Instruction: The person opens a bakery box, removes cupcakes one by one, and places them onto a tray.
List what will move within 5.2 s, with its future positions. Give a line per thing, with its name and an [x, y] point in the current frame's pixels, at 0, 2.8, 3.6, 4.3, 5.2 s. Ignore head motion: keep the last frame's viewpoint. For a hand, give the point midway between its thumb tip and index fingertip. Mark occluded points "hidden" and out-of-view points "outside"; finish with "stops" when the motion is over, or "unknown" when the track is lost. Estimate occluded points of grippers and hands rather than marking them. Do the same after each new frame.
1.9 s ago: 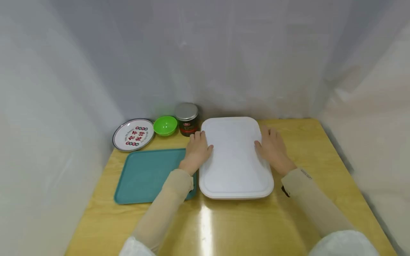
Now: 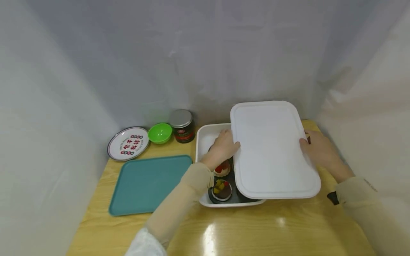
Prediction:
white rectangular box lid: [272, 148] [307, 166] [308, 169] stops
left hand: [229, 137] [272, 160] [277, 159] [219, 138] [217, 147]
right hand: [293, 134] [318, 157] [319, 158] [267, 140] [246, 140]

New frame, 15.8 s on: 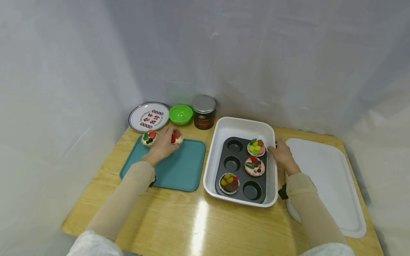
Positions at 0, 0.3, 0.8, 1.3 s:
left hand: [173, 137] [171, 138] [171, 139] [186, 132]

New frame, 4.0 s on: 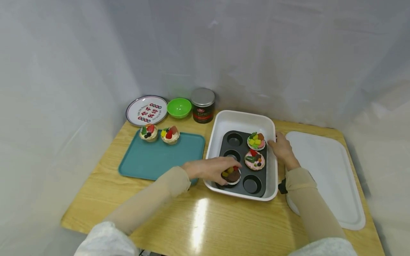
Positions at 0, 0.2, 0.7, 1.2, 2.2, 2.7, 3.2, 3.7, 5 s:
chocolate cupcake with yellow fruit: [231, 174] [231, 173] [217, 146] [198, 136] [194, 137] stops
left hand: [229, 173] [230, 171] [217, 147] [197, 135] [193, 136] [198, 129] [243, 136] [255, 156] [250, 162]

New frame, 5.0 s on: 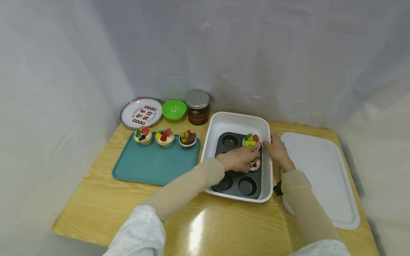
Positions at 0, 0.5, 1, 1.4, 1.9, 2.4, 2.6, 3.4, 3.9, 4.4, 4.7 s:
pink frosted cupcake with berries: [252, 163] [252, 162] [252, 155] [244, 150] [217, 145] [187, 144] [173, 143] [149, 151] [148, 153] [147, 153] hidden
left hand: [246, 164] [248, 161] [248, 156] [241, 150] [216, 144] [187, 144] [174, 143] [149, 150] [148, 151] [147, 147] [172, 129]

